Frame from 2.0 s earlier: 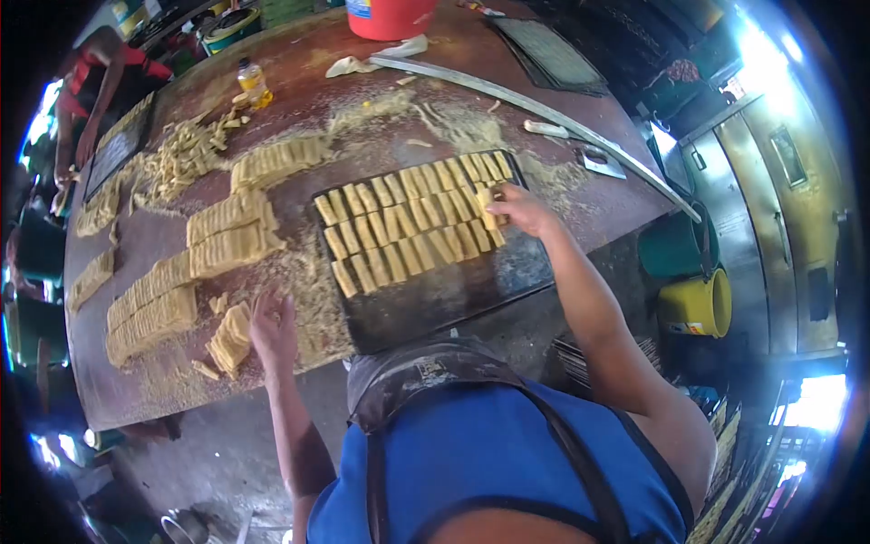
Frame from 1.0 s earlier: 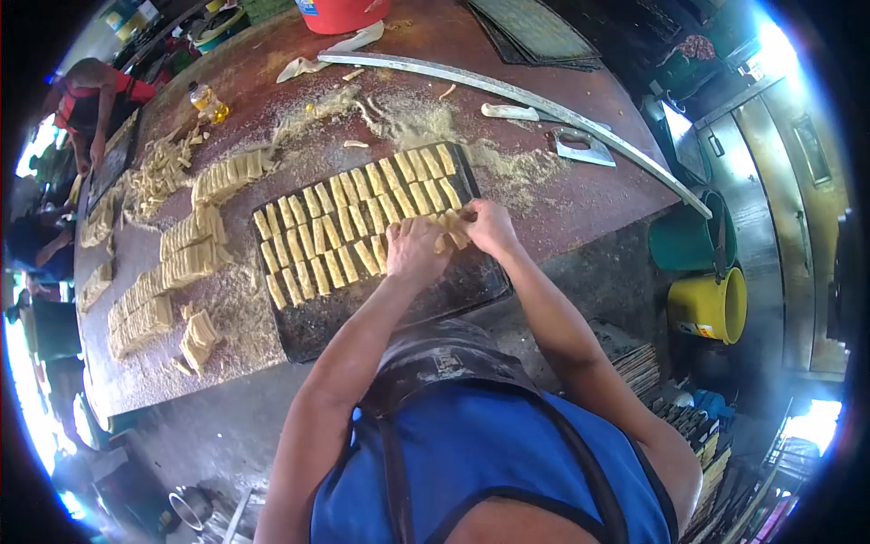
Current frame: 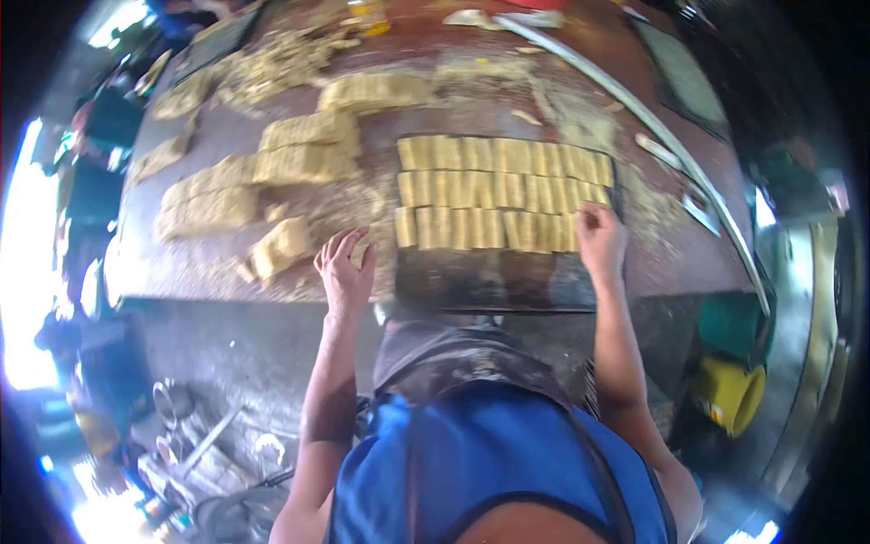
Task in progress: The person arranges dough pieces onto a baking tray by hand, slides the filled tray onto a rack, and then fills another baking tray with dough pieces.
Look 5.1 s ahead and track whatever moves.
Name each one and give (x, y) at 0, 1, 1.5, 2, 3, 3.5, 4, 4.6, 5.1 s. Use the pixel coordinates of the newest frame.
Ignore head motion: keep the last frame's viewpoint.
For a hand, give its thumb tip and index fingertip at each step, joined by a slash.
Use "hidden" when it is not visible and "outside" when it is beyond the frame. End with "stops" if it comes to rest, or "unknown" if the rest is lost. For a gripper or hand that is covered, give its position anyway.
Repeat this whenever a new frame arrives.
bunch of dough strips: (574, 231) (594, 233) stops
bunch of dough strips: (294, 237) (303, 231) (423, 265) (428, 268) (431, 286) (440, 277) (469, 275) (495, 273) (509, 281)
left hand: (373, 248)/(364, 233) (272, 269)/(257, 239) (316, 252)/(314, 234) (409, 293)/(407, 270) (401, 283)/(402, 258) (420, 299)/(419, 270) (446, 303)/(448, 271) (482, 305)/(485, 273) (501, 304)/(502, 275)
right hand: (577, 211)/(582, 203) (295, 217)/(303, 211) (415, 270)/(430, 247) (429, 273)/(446, 251) (414, 291)/(423, 267) (432, 275)/(454, 252) (469, 276)/(485, 254) (499, 273)/(519, 256) (516, 278)/(525, 271)

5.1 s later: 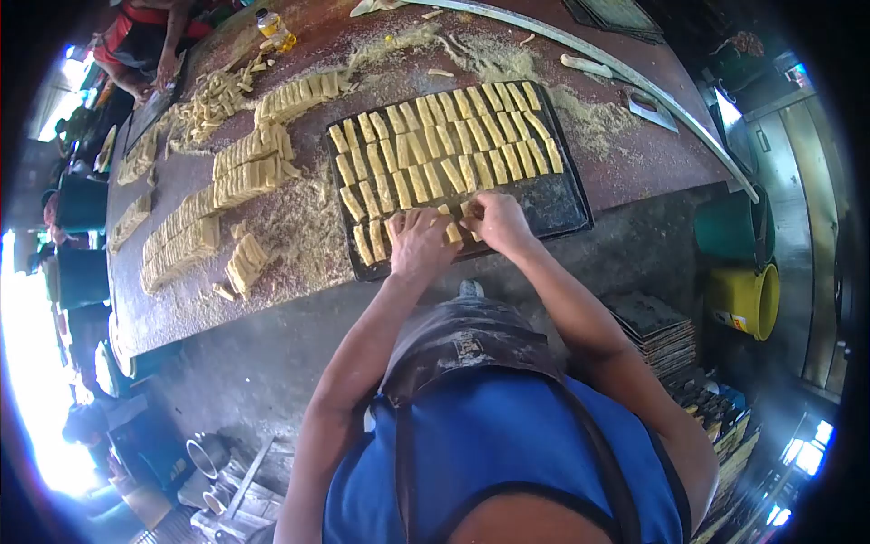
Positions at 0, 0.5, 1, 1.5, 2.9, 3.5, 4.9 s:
bunch of dough strips: (462, 226) (398, 232) stops
bunch of dough strips: (252, 253) (252, 253) (254, 254) (263, 240) (509, 209) (504, 207) (509, 213)
left hand: (457, 248)/(449, 220) (309, 258)/(296, 250) (236, 277)/(226, 268) (235, 274)/(226, 269) (502, 234)/(496, 206) (411, 218)/(400, 195) (216, 257)/(207, 248)
right hand: (464, 219)/(472, 210) (414, 165)/(425, 174) (244, 249)/(264, 230) (242, 236)/(248, 234) (515, 199)/(530, 189) (478, 155)/(484, 164) (250, 248)/(258, 241)

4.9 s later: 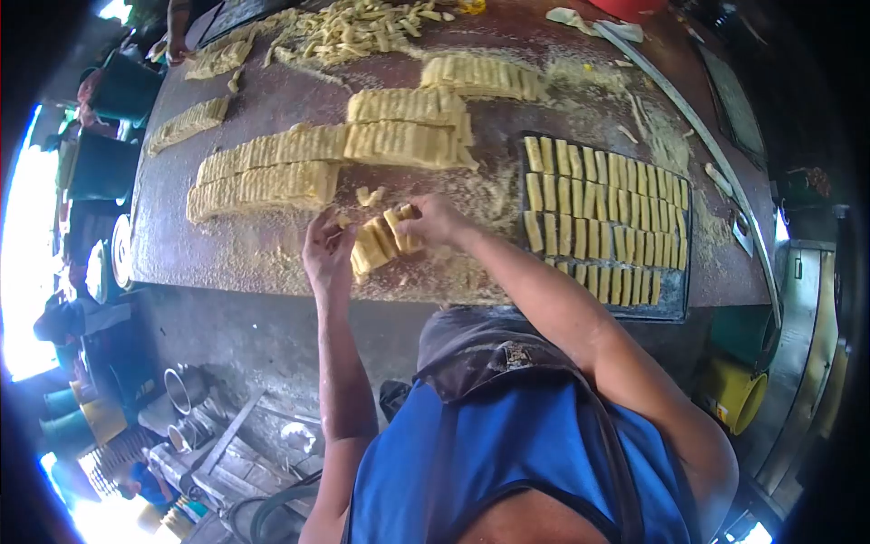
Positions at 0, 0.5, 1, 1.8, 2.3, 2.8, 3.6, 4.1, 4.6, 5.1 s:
black baking tray with rows of dough strips: (605, 227) (605, 227) (605, 227) (603, 236) (597, 238) (684, 306) (740, 420) hidden hidden hidden
bunch of dough strips: (404, 228) (662, 262) (670, 282) hidden hidden hidden hidden hidden hidden hidden
single dough strip: hidden hidden hidden (688, 307) (650, 348) (674, 431) outside hidden hidden hidden
left hand: (352, 228)/(335, 210) (644, 275)/(637, 257) (670, 291)/(673, 275) (514, 232)/(507, 231) (517, 223)/(503, 219) (654, 256)/(645, 227) (779, 276)/(773, 274) unknown
right hand: (396, 231)/(402, 223) (668, 260)/(665, 257) (685, 283)/(685, 281) (686, 308)/(688, 303) (661, 328)/(658, 330) (680, 427)/(677, 425) (684, 543)/(682, 541) unknown

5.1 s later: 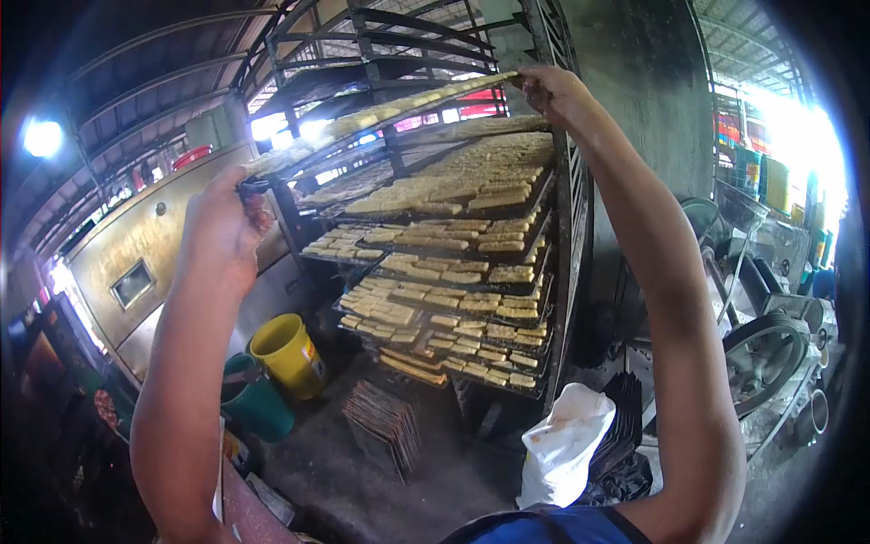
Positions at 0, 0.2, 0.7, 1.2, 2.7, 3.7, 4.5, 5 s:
black baking tray with rows of dough strips: (381, 117) (401, 100) (481, 98) (504, 99) hidden hidden hidden hidden
single dough strip: hidden hidden hidden (657, 174) (462, 499) outside stops
left hand: (243, 164)/(243, 172) (275, 129)/(281, 135) (440, 85)/(438, 101) (489, 84)/(462, 96) outside unknown
right hand: (518, 67)/(518, 72) (531, 73)/(530, 77) (593, 95)/(592, 98) (647, 175)/(644, 174) (470, 502)/(460, 502) outside unknown

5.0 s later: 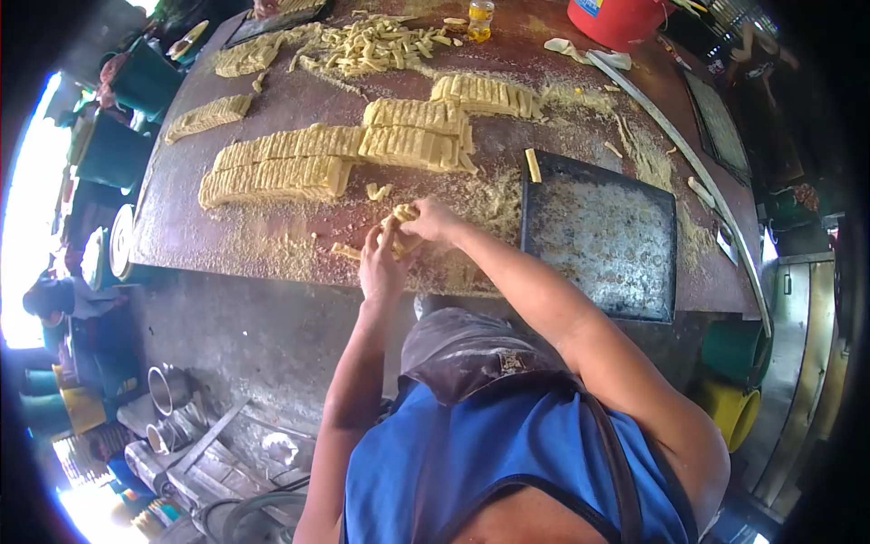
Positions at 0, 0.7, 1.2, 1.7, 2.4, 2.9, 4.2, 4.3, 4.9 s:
bunch of dough strips: (402, 226) (556, 169) (566, 168) (572, 165) (595, 176) (582, 175) (572, 173) stops
bunch of dough strips: (384, 238) (384, 238) (384, 238) (384, 238) (384, 238) (384, 238) (547, 201) (602, 190) (612, 190)
left hand: (413, 254)/(389, 219) (511, 196)/(512, 178) (554, 188)/(554, 166) (562, 189)/(562, 165) (589, 194)/(591, 174) (409, 210)/(401, 199) (451, 218)/(446, 205) (510, 215)/(507, 201) (609, 202)/(612, 186)
right hand: (401, 230)/(408, 221) (546, 165)/(549, 156) (570, 168)/(577, 170) (578, 171)/(584, 171) (602, 183)/(601, 179) (598, 170)/(604, 167) (548, 195)/(548, 184) (599, 189)/(605, 181) (614, 185)/(623, 183)

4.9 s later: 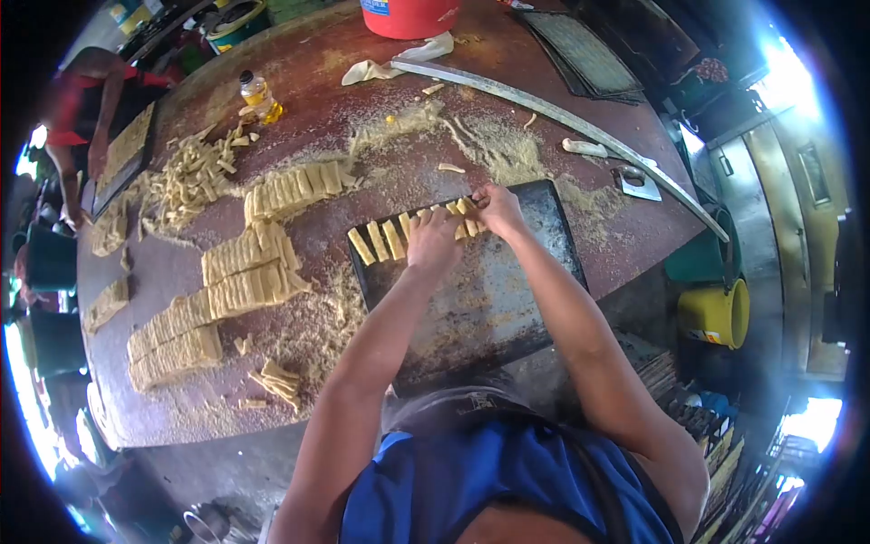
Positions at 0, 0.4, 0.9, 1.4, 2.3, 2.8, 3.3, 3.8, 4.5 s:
bunch of dough strips: (465, 218) (477, 213) (496, 212) (500, 211) (476, 215) stops
single dough strip: hidden hidden hidden hidden (256, 388) (265, 383) (295, 352) (331, 330) (511, 208)
single dough strip: hidden hidden hidden hidden hidden (269, 382) (291, 347) (303, 341) (343, 308)
left hand: (460, 243)/(457, 221) (473, 239)/(468, 215) (496, 232)/(490, 209) (504, 229)/(491, 208) (287, 354)/(273, 342) (274, 388)/(259, 374) (293, 352)/(296, 339) (307, 344)/(308, 335) (336, 307)/(338, 301)
right hand: (464, 212)/(476, 201) (486, 206)/(489, 200) (497, 206)/(502, 199) (510, 199)/(510, 193) (360, 330)/(357, 322) (283, 390)/(278, 366) (308, 346)/(300, 337) (336, 321)/(336, 314) (507, 206)/(510, 198)

